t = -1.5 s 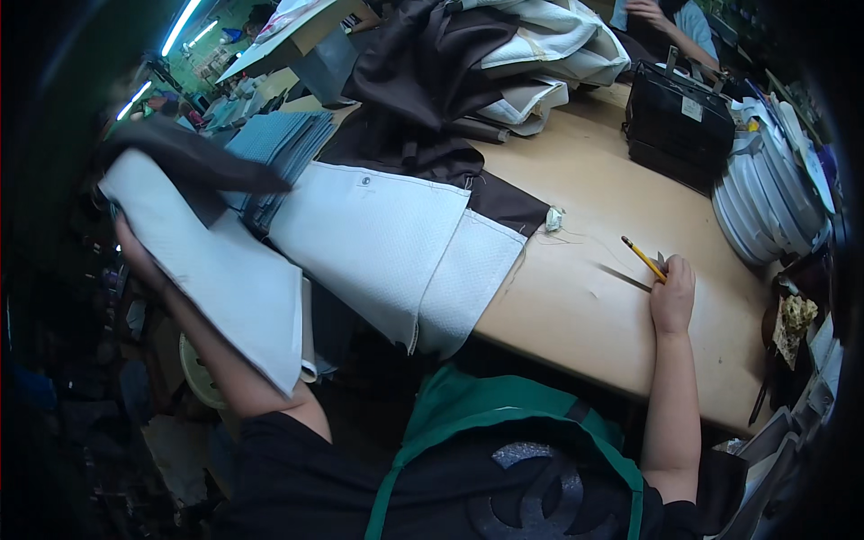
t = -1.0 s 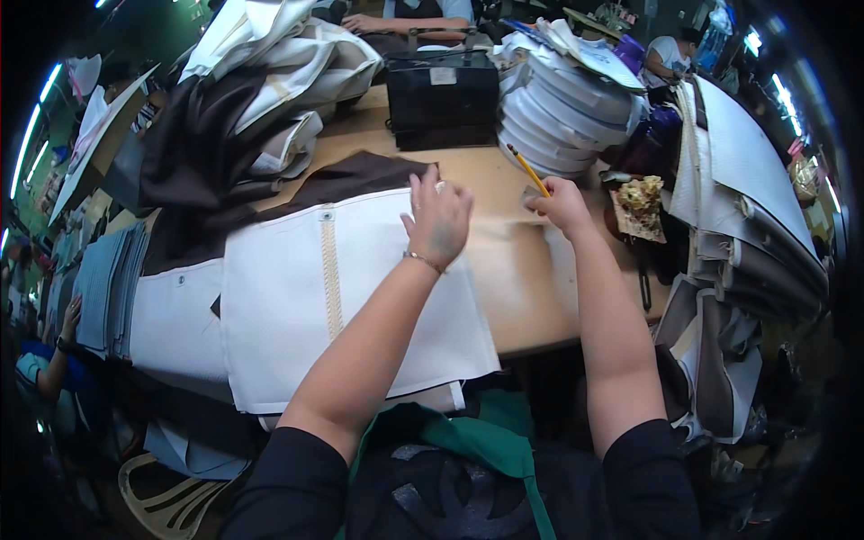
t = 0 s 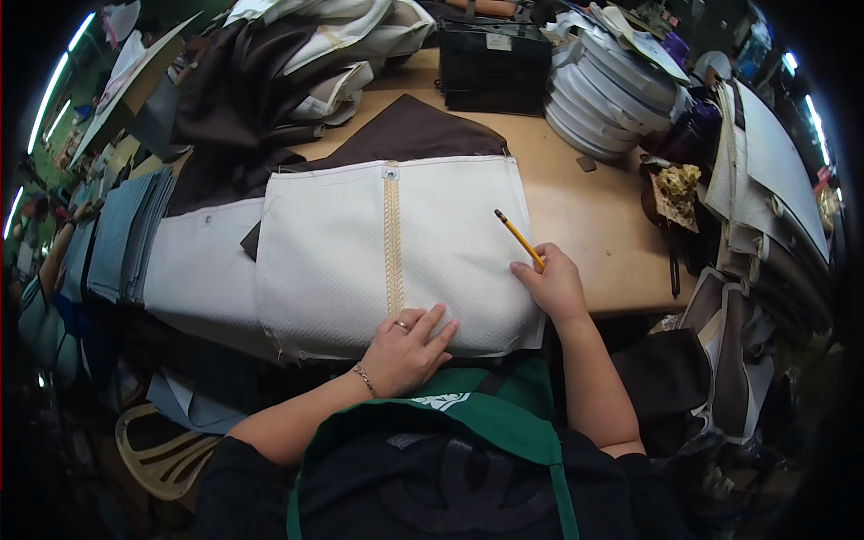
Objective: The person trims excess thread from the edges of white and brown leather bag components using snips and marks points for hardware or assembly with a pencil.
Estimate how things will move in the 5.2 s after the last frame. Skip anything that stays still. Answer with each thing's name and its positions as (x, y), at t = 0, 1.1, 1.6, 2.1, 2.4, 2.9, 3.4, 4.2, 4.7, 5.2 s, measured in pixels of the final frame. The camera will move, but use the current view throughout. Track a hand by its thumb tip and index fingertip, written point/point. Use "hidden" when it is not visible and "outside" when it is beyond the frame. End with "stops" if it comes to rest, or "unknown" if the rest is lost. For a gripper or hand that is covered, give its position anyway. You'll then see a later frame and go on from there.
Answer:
white and brown bag panel with tan braid: (394, 243) (490, 217) (508, 215) (522, 203) (530, 196) (545, 202) (558, 205) stops
yellow pencil: (520, 239) (600, 166) (555, 160) (599, 151) (605, 155) (632, 162) (611, 207) (631, 196) stops
black thread snips: hidden hidden hidden hidden hidden hidden hidden (602, 220) (596, 202) (606, 197)
left hand: (444, 357)/(456, 329) (526, 151)/(525, 129) (540, 174)/(535, 163) (541, 162)/(537, 151) (545, 161)/(544, 148) (595, 192)/(585, 187) (597, 182)/(592, 175) (608, 177)/(606, 174) stops
right hand: (516, 267)/(535, 260) (582, 175)/(580, 183) (549, 183)/(553, 171) (582, 173)/(582, 161) (583, 181)/(583, 182) (606, 181)/(604, 184) (618, 229)/(629, 223) (600, 226)/(596, 217) (595, 203)/(585, 200) (602, 198)/(598, 187)

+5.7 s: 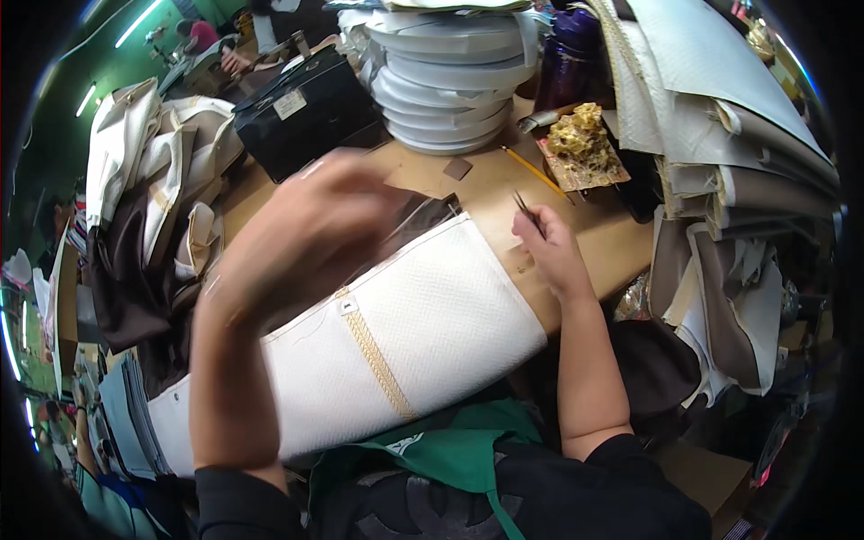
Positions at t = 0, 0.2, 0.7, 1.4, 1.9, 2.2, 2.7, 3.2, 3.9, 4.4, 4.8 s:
white and brown bag panel with tan braid: (385, 310) (366, 310) (387, 319) (354, 345) (363, 339) (360, 339) (362, 337) (346, 339) stops
black thread snips: (529, 215) (511, 247) (562, 224) (433, 279) (433, 278) (434, 277) (432, 279) (434, 279) (435, 279) (393, 301) (380, 326)
left hand: (379, 252)/(367, 240) (257, 443)/(242, 436) outside (331, 338)/(297, 326) (306, 324)/(298, 320) (290, 308)/(293, 318) (259, 323)/(276, 330) (256, 305)/(285, 329) (270, 327)/(290, 336) (283, 315)/(295, 334) (283, 339)/(289, 348)
right hand: (508, 226)/(517, 223) (490, 267)/(510, 254) (550, 241)/(556, 224) (441, 286)/(440, 279) (441, 287)/(439, 278) (443, 287)/(440, 277) (440, 287)/(438, 278) (441, 287)/(439, 278) (440, 285)/(441, 278) (400, 314)/(396, 300) (388, 327)/(384, 322)

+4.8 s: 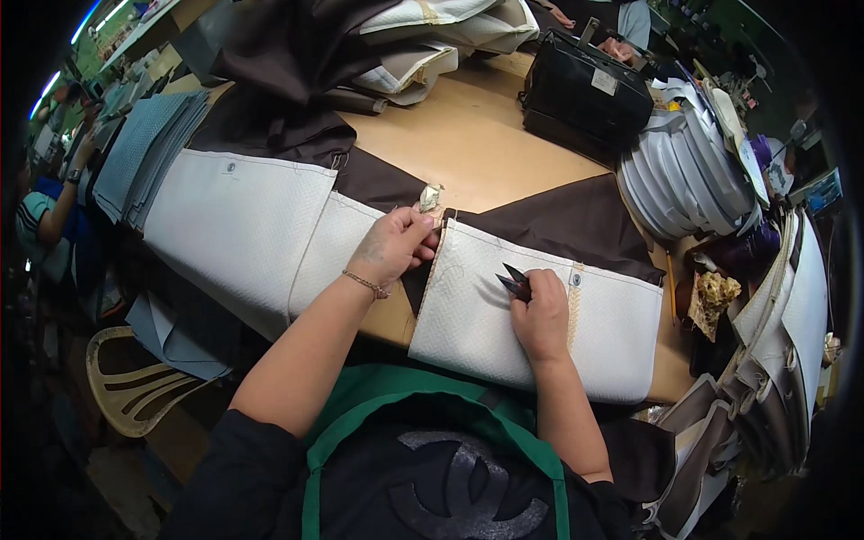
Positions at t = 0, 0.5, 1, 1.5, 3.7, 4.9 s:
white and brown bag panel with tan braid: (540, 267) (540, 267) (549, 290) (554, 260) (543, 264) (543, 264)
black thread snips: (517, 285) (517, 286) (512, 184) (624, 96) (559, 227) (513, 209)
left hand: (433, 219)/(431, 230) (458, 210)/(447, 229) (487, 254)/(471, 256) (446, 230)/(434, 237) (473, 188)/(455, 191) (467, 199)/(457, 204)
right hand: (520, 291)/(525, 285) (520, 291)/(524, 285) (496, 204)/(508, 190) (621, 108)/(623, 100) (553, 232)/(567, 228) (504, 224)/(523, 211)

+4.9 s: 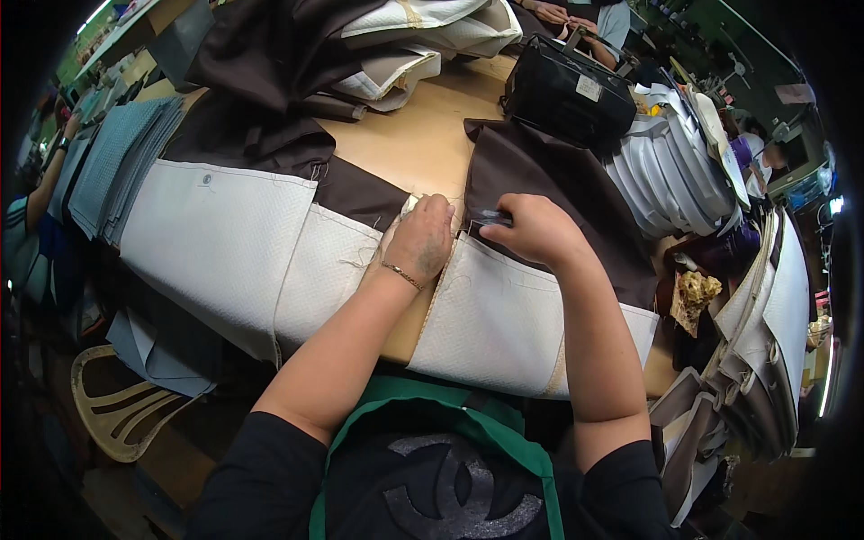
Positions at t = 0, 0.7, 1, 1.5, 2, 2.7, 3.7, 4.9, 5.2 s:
white and brown bag panel with tan braid: (537, 277) (537, 277) (537, 277) (537, 277) (537, 277) (537, 277) (537, 277) (550, 291) (573, 296)
black thread snips: (495, 217) (480, 217) (478, 195) (506, 208) (514, 237) (473, 244) (458, 242) (648, 344) (638, 346)
left hand: (448, 209)/(438, 213) (446, 208)/(436, 210) (445, 206)/(436, 212) (433, 215)/(429, 225) (479, 237)/(448, 240) (442, 235)/(432, 238) (442, 234)/(432, 238) (305, 382)/(300, 353) (456, 294)/(456, 242)
right hand: (487, 234)/(505, 219) (484, 228)/(501, 219) (484, 204)/(501, 200) (500, 214)/(515, 212) (506, 240)/(520, 240) (473, 256)/(492, 249) (466, 253)/(482, 249) (636, 338)/(644, 336) (618, 343)/(631, 340)

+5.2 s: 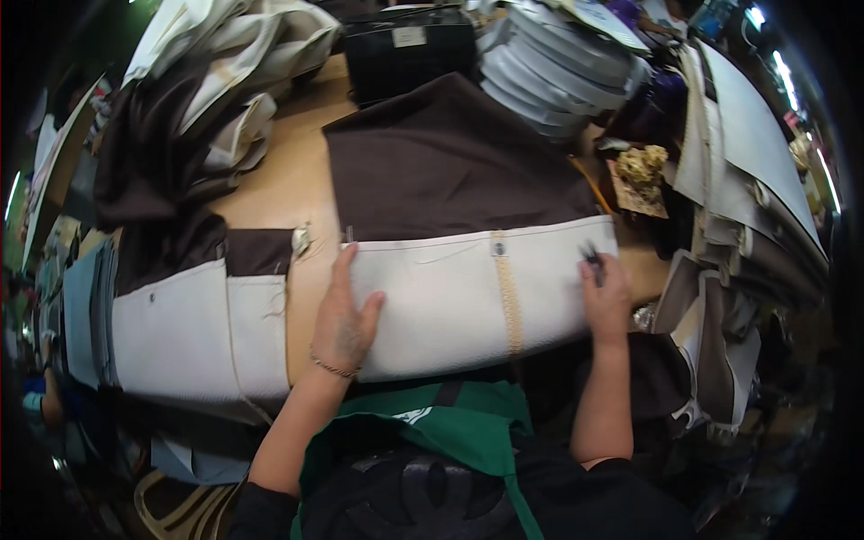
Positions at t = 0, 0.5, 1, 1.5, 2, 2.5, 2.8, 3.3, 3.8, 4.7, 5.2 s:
white and brown bag panel with tan braid: (475, 250) (424, 255) (414, 248) (403, 255) stops
yellow pencil: (591, 185) (591, 185) (591, 171) (576, 175) (564, 158) (598, 220) (602, 239) (580, 224) (615, 281) (609, 271) (612, 257)
black thread snips: (594, 265) (573, 261) (596, 252) (618, 244) stops
small square marking template: hidden (554, 163) (554, 163) (554, 163) (548, 166) (549, 210) (533, 222) (523, 251) (531, 239) stops
left hand: (375, 297)/(349, 251) (349, 334)/(344, 300) (488, 343)/(490, 291) (513, 339)/(514, 289) (538, 295)/(541, 262) (537, 207)/(535, 198) (523, 220)/(515, 216) (511, 270)/(514, 261) (521, 251)/(526, 239) stops
right hand: (580, 267)/(595, 258) (541, 275)/(559, 262) (572, 190)/(576, 185) (579, 189)/(582, 183) (545, 172)/(559, 167) (559, 209)/(553, 223) (551, 233)/(548, 228) (549, 232)/(558, 221) (625, 279)/(586, 282) (558, 297)/(569, 288) (567, 283)/(576, 279)

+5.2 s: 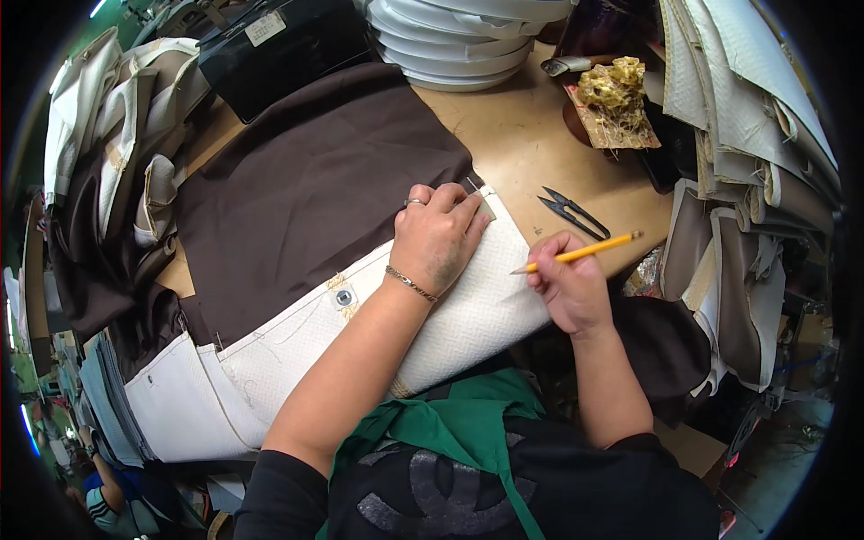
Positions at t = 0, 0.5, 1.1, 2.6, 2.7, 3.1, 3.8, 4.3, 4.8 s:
white and brown bag panel with tan braid: (337, 279) (337, 279) (337, 279) (337, 279) (345, 271) (371, 260) (377, 278) (383, 263) (383, 263)
yellow pencil: (578, 252) (549, 167) (540, 161) (470, 181) (487, 185) (589, 149) (328, 224) (311, 250) (313, 243)
small square marking template: (485, 211) (484, 209) (481, 209) (478, 208) (497, 221) (583, 184) (348, 273) (317, 283) (327, 276)
left hand: (481, 221)/(478, 203) (479, 220)/(473, 200) (480, 221)/(474, 202) (455, 254)/(441, 209) (420, 328)/(408, 280) (445, 357)/(420, 293) (347, 333)/(334, 319) (346, 327)/(324, 305) (347, 328)/(324, 304)
right hand: (538, 258)/(550, 249) (477, 170)/(509, 188) (474, 174)/(505, 188) (483, 213)/(486, 192) (500, 219)/(510, 204) (589, 182)/(601, 180) (348, 262)/(352, 252) (334, 273)/(335, 260) (336, 270)/(337, 260)

